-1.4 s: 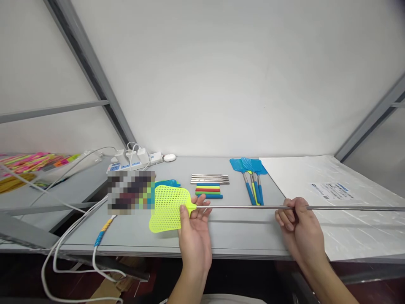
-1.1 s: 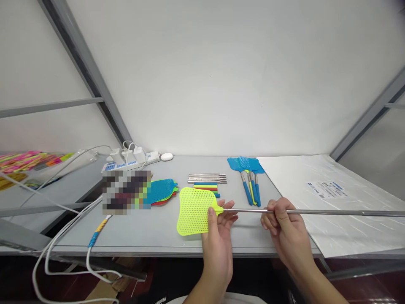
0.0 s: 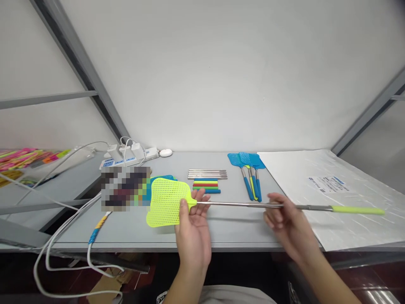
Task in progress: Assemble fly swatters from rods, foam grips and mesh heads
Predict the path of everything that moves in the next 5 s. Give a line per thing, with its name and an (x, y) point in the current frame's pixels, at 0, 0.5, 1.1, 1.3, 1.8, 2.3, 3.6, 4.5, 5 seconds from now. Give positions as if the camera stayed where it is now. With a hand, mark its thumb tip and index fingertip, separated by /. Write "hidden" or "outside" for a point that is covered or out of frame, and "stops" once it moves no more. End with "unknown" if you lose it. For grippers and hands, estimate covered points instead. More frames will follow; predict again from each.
neon yellow fly swatter: (244, 204) (220, 207) (202, 205) (200, 203) (246, 160) (249, 165) (245, 169) stops
left hand: (182, 200)/(192, 192) (204, 204)/(212, 196) (188, 202)/(200, 195) (191, 197)/(202, 192) (252, 168)/(255, 177) (249, 175)/(250, 182) (251, 180)/(248, 188) (256, 201)/(255, 180) (253, 201)/(255, 184)
right hand: (285, 199)/(272, 196) (257, 199)/(241, 195) (255, 218)/(246, 213) (252, 221)/(243, 221) (252, 194)/(249, 183) (253, 179)/(254, 177) (258, 185)/(257, 181) (261, 200)/(262, 181) (261, 201)/(255, 184)

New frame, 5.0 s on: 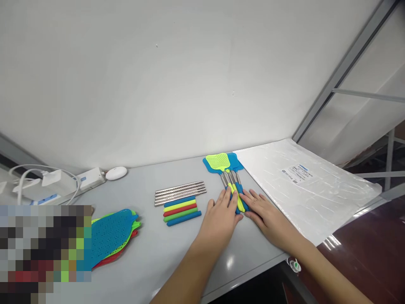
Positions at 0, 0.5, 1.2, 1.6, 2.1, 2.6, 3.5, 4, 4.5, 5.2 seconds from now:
blue foam grip: (184, 219) (184, 219) (184, 219) (183, 226) (186, 230) (188, 233) (183, 237) (173, 246) (182, 240) (189, 235)
telescopic metal rod: (179, 187) (179, 187) (179, 187) (179, 190) (180, 172) (224, 213) (215, 214) (182, 207) (173, 201) (184, 207)
left hand: (240, 215)/(238, 193) (243, 214)/(240, 196) (178, 247)/(184, 242) (165, 248)/(172, 228) (169, 246)/(176, 235) (171, 246)/(180, 235) (163, 249)/(175, 240) (170, 258)/(171, 264) (181, 254)/(181, 260) (190, 246)/(185, 261)
right hand: (248, 213)/(239, 195) (247, 214)/(240, 197) (214, 203)/(207, 196) (174, 189)/(175, 191) (181, 174)/(181, 174) (229, 213)/(227, 214) (227, 203)/(220, 213) (170, 246)/(176, 243) (160, 252)/(178, 263) (178, 208)/(175, 191)

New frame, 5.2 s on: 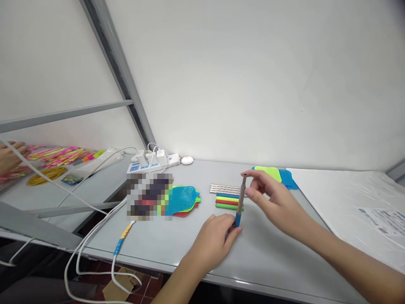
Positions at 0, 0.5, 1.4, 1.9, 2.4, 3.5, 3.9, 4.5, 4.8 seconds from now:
blue foam grip: (237, 220) (239, 222) (240, 225) (240, 226) (240, 227) (247, 222) (256, 207) (240, 219) (238, 223)
telescopic metal rod: (242, 194) (243, 199) (247, 207) (246, 209) (248, 207) (258, 185) (251, 187) (221, 211) (219, 218)
left hand: (239, 227)/(233, 237) (240, 229)/(233, 237) (241, 232)/(235, 237) (243, 232)/(235, 236) (244, 239)/(234, 240) (245, 242)/(241, 250) (215, 210)/(210, 213) (197, 203)/(186, 185) (193, 206)/(184, 191)
right hand: (248, 188)/(243, 177) (241, 189)/(245, 205) (244, 204)/(243, 216) (244, 205)/(243, 218) (246, 205)/(242, 216) (248, 201)/(240, 214) (247, 204)/(242, 204) (235, 219)/(233, 217) (233, 224)/(233, 223)

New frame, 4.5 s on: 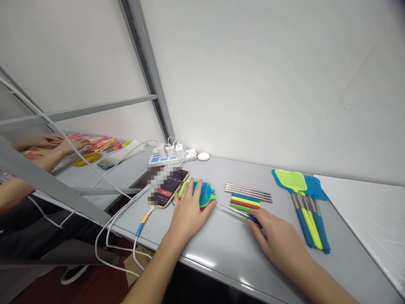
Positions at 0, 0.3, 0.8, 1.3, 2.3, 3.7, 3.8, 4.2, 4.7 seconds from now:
blue foam grip: (256, 222) (253, 226) (256, 224) (266, 224) (299, 231) (300, 271) (299, 273) hidden hidden
telescopic metal rod: (238, 212) (235, 218) (238, 213) (242, 209) (269, 216) (267, 245) (266, 245) (256, 228) (256, 229)
blue mesh swatter head: (199, 193) (197, 194) (201, 195) (201, 192) (221, 186) (220, 212) (220, 213) (220, 205) (223, 204)
left hand: (212, 200)/(202, 180) (208, 202)/(200, 186) (209, 205)/(211, 198) (191, 207)/(209, 198) (231, 212)/(239, 207) (235, 220)/(242, 217) (234, 220)/(241, 217) (237, 211)/(241, 207) (241, 219)/(249, 216)
right hand: (251, 222)/(249, 219) (249, 226)/(248, 225) (251, 223)/(250, 221) (256, 222)/(253, 217) (281, 226)/(273, 222) (278, 257)/(285, 277) (279, 260)/(286, 278) (260, 235)/(259, 229) (261, 230)/(265, 250)

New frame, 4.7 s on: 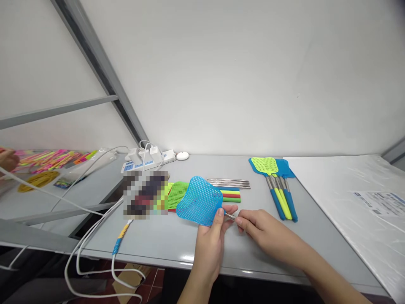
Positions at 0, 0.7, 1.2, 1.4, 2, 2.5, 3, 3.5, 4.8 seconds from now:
blue foam grip: hidden hidden (267, 230) (258, 236) hidden hidden hidden hidden (287, 244)
telescopic metal rod: (235, 218) (239, 224) (243, 219) (234, 223) (241, 225) (239, 223) (241, 224) (244, 226) (228, 223)
blue mesh swatter head: (200, 201) (198, 206) (190, 195) (199, 200) (195, 205) (196, 203) (204, 205) (206, 207) (186, 209)
left hand: (221, 211)/(228, 207) (225, 216)/(230, 214) (212, 209)/(223, 211) (215, 212)/(226, 214) (225, 216)/(237, 217) (213, 211)/(236, 213) (222, 214)/(233, 210) (226, 216)/(229, 206) (216, 219)/(224, 216)
right hand: (238, 218)/(244, 234) (242, 224)/(256, 243) (248, 223)/(254, 239) (239, 228)/(238, 237) (246, 231)/(244, 234) (245, 227)/(245, 235) (246, 227)/(245, 238) (238, 226)/(230, 226) (233, 227)/(236, 234)

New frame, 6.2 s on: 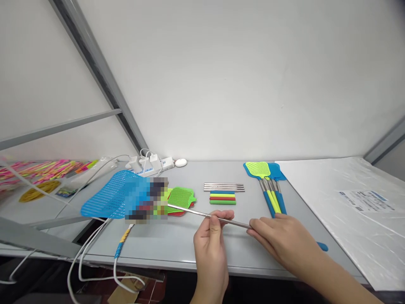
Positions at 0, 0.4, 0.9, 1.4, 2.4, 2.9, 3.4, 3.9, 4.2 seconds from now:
blue foam grip: (320, 245) (347, 252) (357, 254) (329, 238) (292, 218) (271, 219) (282, 226) (289, 231) (258, 231)
telescopic metal rod: (209, 215) (212, 210) (200, 205) (191, 192) (182, 180) (178, 179) (202, 199) (220, 210) (231, 216)
blue mesh swatter head: (118, 196) (111, 182) (79, 171) (65, 146) (92, 136) (93, 134) (117, 166) (146, 186) (191, 190)
left hand: (217, 217)/(228, 216) (199, 206)/(206, 202) (197, 203)/(209, 204) (202, 191)/(213, 195) (205, 182)/(212, 184) (221, 192)/(230, 188) (203, 193)/(217, 196) (154, 190)/(169, 185) (204, 201)/(221, 205)
right hand: (251, 230)/(259, 237) (271, 232)/(283, 242) (280, 232)/(290, 242) (289, 226)/(299, 234) (289, 220)/(287, 221) (272, 221)/(269, 223) (280, 227)/(275, 225) (287, 231)/(281, 230) (254, 232)/(258, 245)

